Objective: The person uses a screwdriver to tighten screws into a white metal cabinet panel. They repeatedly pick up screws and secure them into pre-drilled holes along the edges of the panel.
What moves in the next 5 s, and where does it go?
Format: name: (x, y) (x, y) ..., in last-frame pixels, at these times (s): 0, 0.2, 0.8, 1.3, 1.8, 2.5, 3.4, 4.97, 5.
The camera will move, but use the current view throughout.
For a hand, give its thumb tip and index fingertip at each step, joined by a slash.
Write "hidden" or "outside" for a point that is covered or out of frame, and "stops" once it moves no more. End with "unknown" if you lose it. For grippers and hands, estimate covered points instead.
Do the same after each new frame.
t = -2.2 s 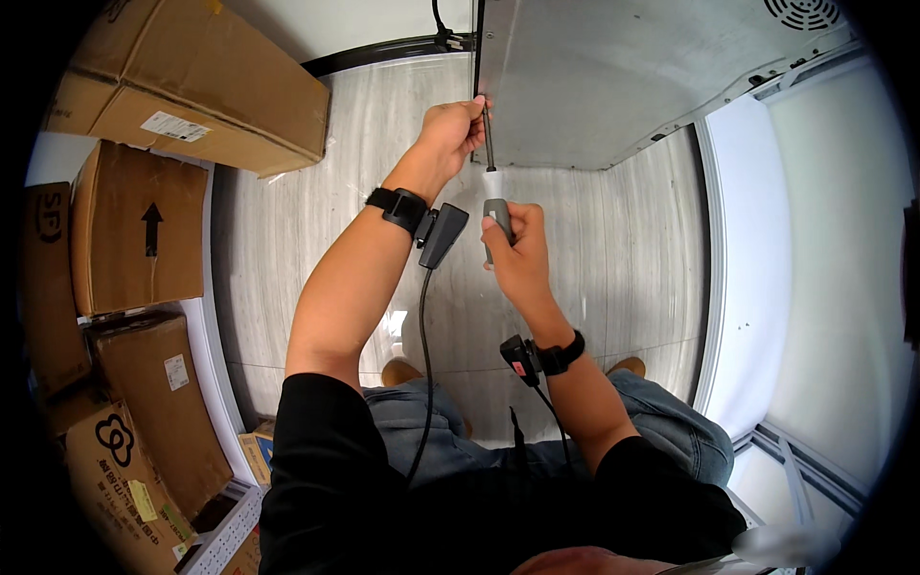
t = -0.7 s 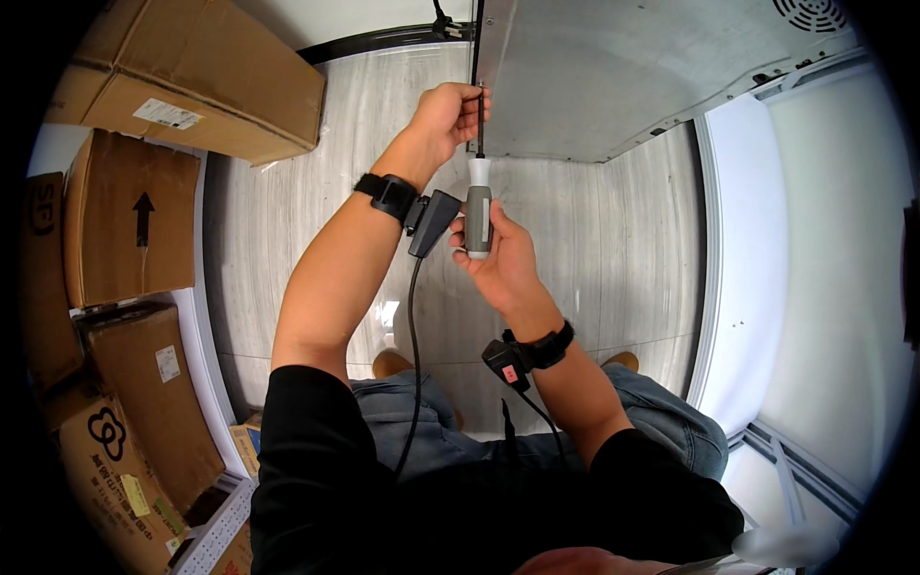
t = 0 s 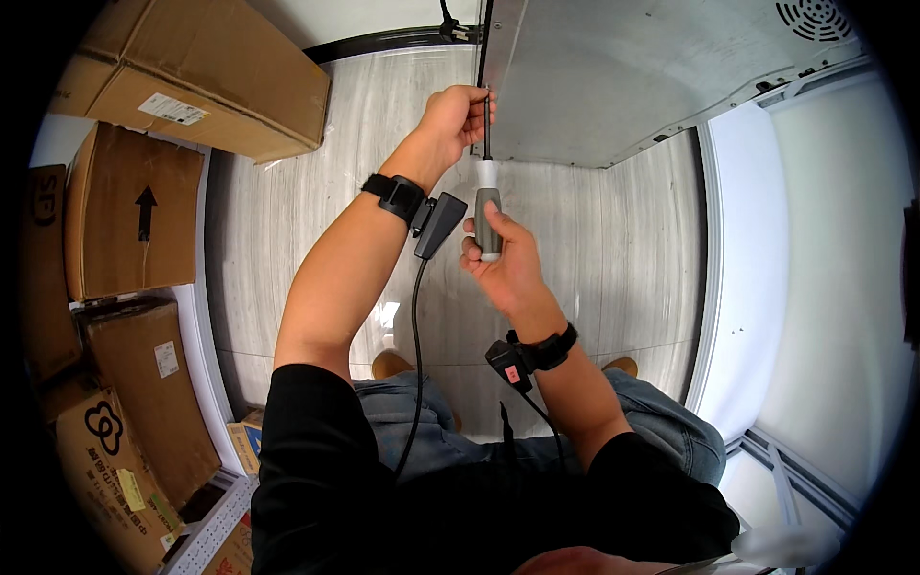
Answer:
gray and white screwdriver: (487, 180) (487, 179) (486, 179) (481, 177) (511, 194) (781, 302) (718, 357) (540, 207) (535, 210)
small metal screw: (489, 91) (489, 90) (487, 90) (485, 92) hidden hidden (717, 290) hidden hidden
left hand: (484, 92)/(494, 96) (484, 92)/(496, 97) (484, 91)/(493, 97) (484, 90)/(492, 97) (481, 92)/(489, 98) (676, 229)/(675, 225) (721, 300)/(719, 296) (493, 157)/(498, 162) (492, 157)/(496, 162)
right hand: (503, 201)/(475, 213) (506, 199)/(475, 211) (497, 201)/(478, 214) (498, 203)/(473, 212) (534, 215)/(504, 228) (794, 316)/(781, 328) (720, 372)/(709, 366) (551, 230)/(570, 216) (544, 235)/(562, 223)

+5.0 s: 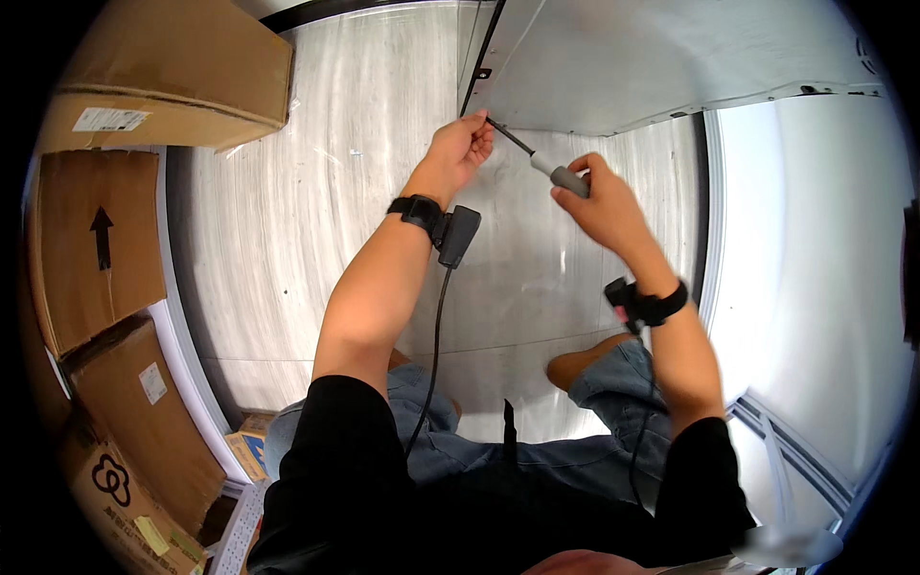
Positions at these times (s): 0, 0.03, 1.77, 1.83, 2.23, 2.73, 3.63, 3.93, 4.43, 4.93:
gray and white screwdriver: (542, 164) (536, 168) (477, 177) (478, 178) (476, 178) (472, 177) (470, 176) (472, 175) (479, 176) (631, 217)
left hand: (480, 112)/(487, 118) (479, 113)/(484, 118) (470, 94)/(475, 99) (469, 94)/(474, 98) (465, 98)/(474, 99) (463, 98)/(472, 99) (462, 99)/(473, 99) (464, 99)/(474, 99) (461, 94)/(471, 98) (543, 138)/(548, 136)
right hand: (557, 189)/(576, 172) (550, 195)/(568, 181) (477, 201)/(473, 204) (476, 200)/(474, 204) (490, 196)/(471, 209) (477, 201)/(469, 209) (482, 197)/(465, 212) (488, 196)/(467, 211) (494, 196)/(468, 213) (653, 226)/(646, 238)

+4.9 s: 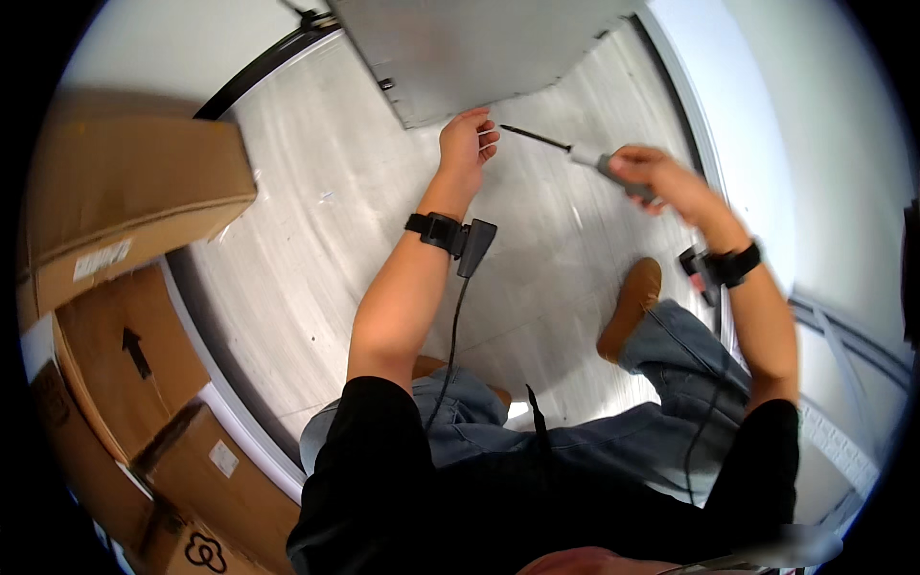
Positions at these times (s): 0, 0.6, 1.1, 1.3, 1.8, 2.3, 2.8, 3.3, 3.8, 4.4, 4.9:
gray and white screwdriver: (584, 157) (762, 201) (732, 239) (732, 232) (686, 167) (621, 137) (530, 178) (478, 211) stops
left hand: (475, 116)/(481, 111) (677, 164)/(672, 154) (715, 177)/(719, 169) (717, 172)/(718, 168) (642, 111)/(646, 113) (534, 129)/(542, 127) (457, 152)/(466, 146) (445, 148)/(451, 144) (454, 137)/(458, 136) (448, 139)/(460, 135) (447, 140)/(458, 136)
right hand: (608, 158)/(610, 171) (777, 213)/(766, 223) (741, 253)/(728, 253) (741, 246)/(728, 244) (705, 180)/(691, 178) (653, 156)/(648, 145) (551, 198)/(566, 191) (488, 226)/(487, 230) (490, 220)/(487, 225) (482, 224)/(481, 234) (485, 222)/(478, 240)

